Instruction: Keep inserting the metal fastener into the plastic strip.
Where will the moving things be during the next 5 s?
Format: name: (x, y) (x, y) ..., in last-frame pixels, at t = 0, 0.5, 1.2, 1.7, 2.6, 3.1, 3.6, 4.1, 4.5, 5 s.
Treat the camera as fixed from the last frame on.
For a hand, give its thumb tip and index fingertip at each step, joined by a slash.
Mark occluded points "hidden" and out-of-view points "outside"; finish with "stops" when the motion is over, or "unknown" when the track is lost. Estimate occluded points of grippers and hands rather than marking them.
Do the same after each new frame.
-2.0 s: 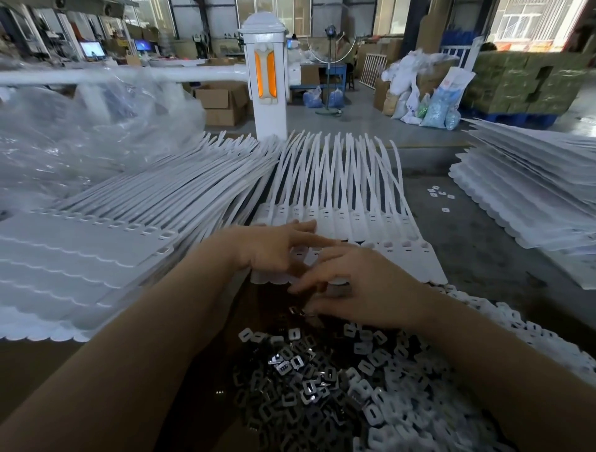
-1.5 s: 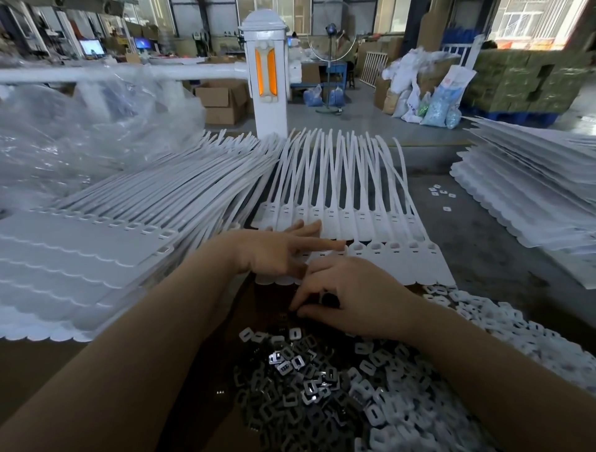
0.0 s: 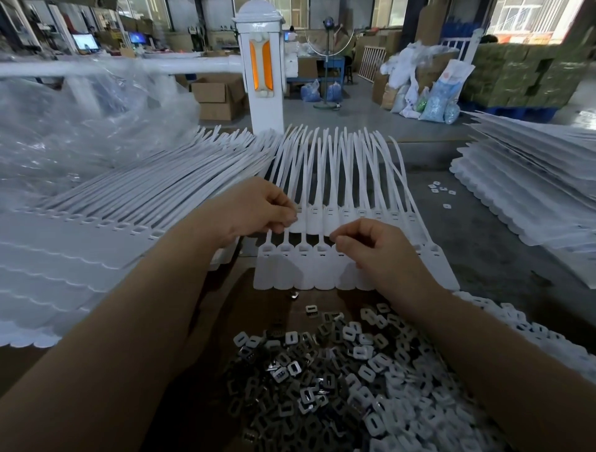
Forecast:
small metal fastener: (297, 213) (268, 243) (269, 249) (270, 249) (268, 249) (267, 250) (267, 250) (267, 250) (267, 250) hidden
white plastic cap: hidden hidden hidden hidden hidden (369, 321) (332, 241) (324, 245) (289, 227) (268, 249)
left hand: (291, 213)/(295, 217) (267, 238)/(268, 240) (273, 248)/(270, 247) (274, 248)/(269, 244) (353, 285)/(360, 281) (374, 321)/(381, 314) (329, 246)/(330, 249) (322, 242)/(322, 241) (290, 228)/(291, 230) (271, 243)/(270, 242)
right hand: (336, 236)/(329, 235) (329, 243)/(323, 245) (329, 242)/(321, 244) (329, 243)/(321, 244) (348, 232)/(337, 229) (348, 231)/(338, 229) (346, 233)/(336, 230) (325, 243)/(321, 246) stops

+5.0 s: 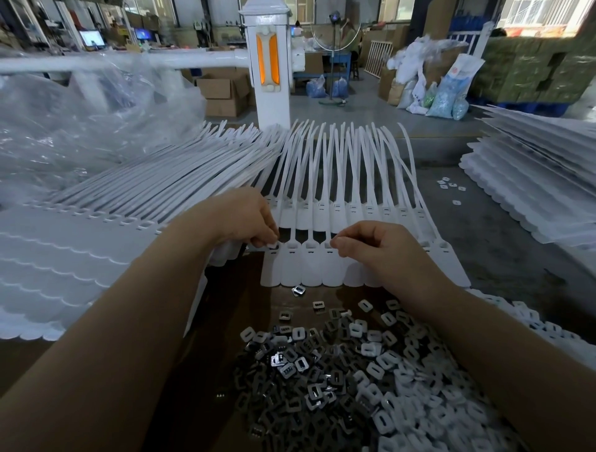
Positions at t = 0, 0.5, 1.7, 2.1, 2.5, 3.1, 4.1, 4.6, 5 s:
small metal fastener: (298, 290) (298, 290) (298, 290) (298, 296) (303, 295) (323, 248) (334, 237) stops
left hand: (277, 238)/(276, 238) (280, 240)/(277, 242) (310, 258)/(305, 250) (302, 298)/(305, 288) (310, 292)/(307, 284) (324, 244)/(323, 245) (328, 234)/(331, 237) (327, 240)/(331, 239) (328, 236)/(333, 232)
right hand: (334, 237)/(330, 242) (334, 237)/(329, 241) (319, 265)/(314, 267) (319, 266)/(313, 268) (320, 265)/(314, 267) (322, 248)/(320, 252) (334, 237)/(331, 242) (339, 236)/(333, 239) (339, 233)/(334, 239)

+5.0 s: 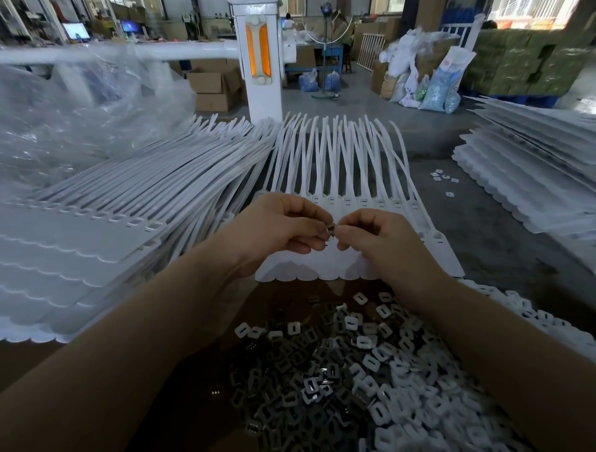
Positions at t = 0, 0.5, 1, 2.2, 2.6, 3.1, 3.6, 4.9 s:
small metal fastener: (331, 228) (304, 215) (290, 239) hidden (288, 239) (288, 239) hidden hidden
white plastic cap: (360, 298) (360, 298) (360, 298) (361, 298) (364, 300) (285, 228) (290, 238) (291, 239)
left hand: (324, 228)/(329, 224) (302, 217)/(305, 216) (292, 236)/(291, 238) (367, 291)/(379, 293) (366, 297)/(371, 296) (288, 223)/(290, 230) (292, 233)/(293, 238) (298, 236)/(297, 233)
right hand: (335, 226)/(330, 232) (333, 224)/(330, 230) (335, 224)/(326, 228) (347, 219)/(335, 220) (346, 220)/(334, 220) (348, 219)/(334, 220) (345, 220)/(333, 221) (329, 233)/(322, 236)

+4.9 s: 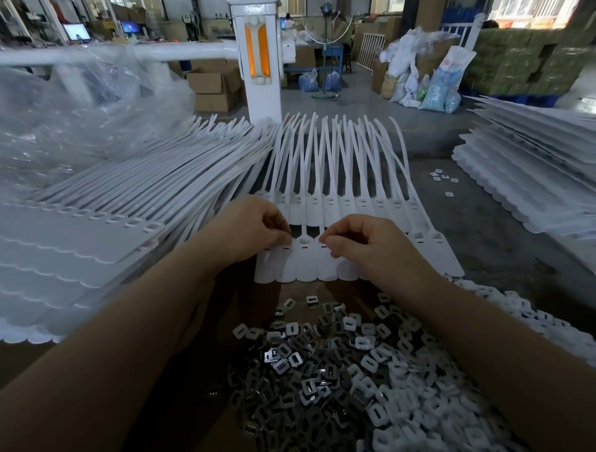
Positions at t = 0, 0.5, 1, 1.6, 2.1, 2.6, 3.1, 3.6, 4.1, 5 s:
small metal fastener: (312, 300) (315, 303) (318, 237) (321, 239) (316, 228) (307, 238) (307, 240) (307, 240) (305, 241) hidden
left hand: (296, 237)/(295, 234) (317, 308)/(327, 298) (308, 241)/(315, 239) (311, 245)/(318, 232) (312, 225)/(313, 234) (312, 233)/(306, 239) (311, 235)/(307, 242) (309, 229)/(305, 229) (294, 239)/(310, 237) (324, 301)/(331, 292)

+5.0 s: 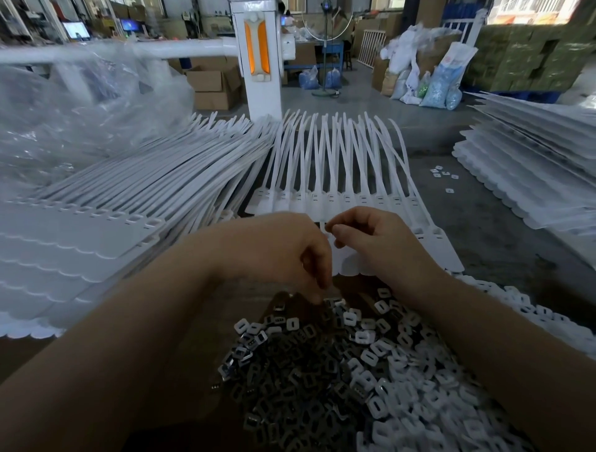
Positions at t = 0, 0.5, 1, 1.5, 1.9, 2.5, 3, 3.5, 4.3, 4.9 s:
white plastic seal strip sheet: (346, 260) (346, 260) (346, 260) (346, 260) (346, 260) (346, 260) (346, 260) (337, 263) stops
small metal fastener: hidden (332, 317) (330, 317) (328, 273) (329, 227) (331, 227) (335, 222) (320, 225) (322, 240) (320, 238)
left hand: (324, 297)/(331, 287) (335, 318)/(337, 303) (334, 314)/(339, 313) (328, 274)/(328, 273) (322, 229)/(325, 226) (326, 230)/(327, 224) (330, 222)/(329, 227) (320, 222)/(316, 224) (323, 234)/(317, 235) (324, 234)/(316, 237)
right hand: (335, 225)/(326, 226) (336, 225)/(325, 227) (334, 225)/(325, 227) (334, 226)/(326, 229) (331, 223)/(327, 231) (330, 225)/(327, 223) (336, 226)/(330, 226) (340, 238)/(330, 228) (334, 243)/(328, 237) (339, 244)/(319, 227)

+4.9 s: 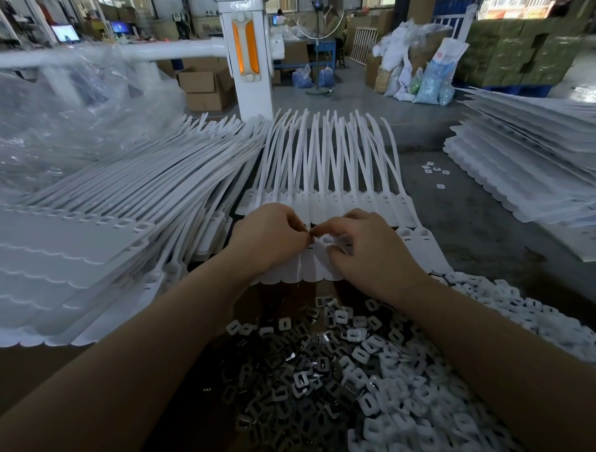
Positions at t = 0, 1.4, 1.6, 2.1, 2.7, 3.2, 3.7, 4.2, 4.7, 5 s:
white plastic cap: hidden (345, 317) (348, 323) (320, 227) (314, 227) (314, 226) (286, 227) (290, 237) stops
left hand: (315, 232)/(306, 236) (348, 309)/(357, 303) (351, 324)/(357, 314) (316, 232)/(317, 231) (310, 222)/(311, 232) (310, 222)/(310, 226) (287, 223)/(286, 227) (295, 231)/(285, 234) stops
right hand: (329, 242)/(309, 226) (338, 224)/(325, 215) (336, 225)/(324, 216) (330, 222)/(322, 223) (317, 225)/(320, 229) (320, 225)/(317, 224) (327, 225)/(320, 225) stops

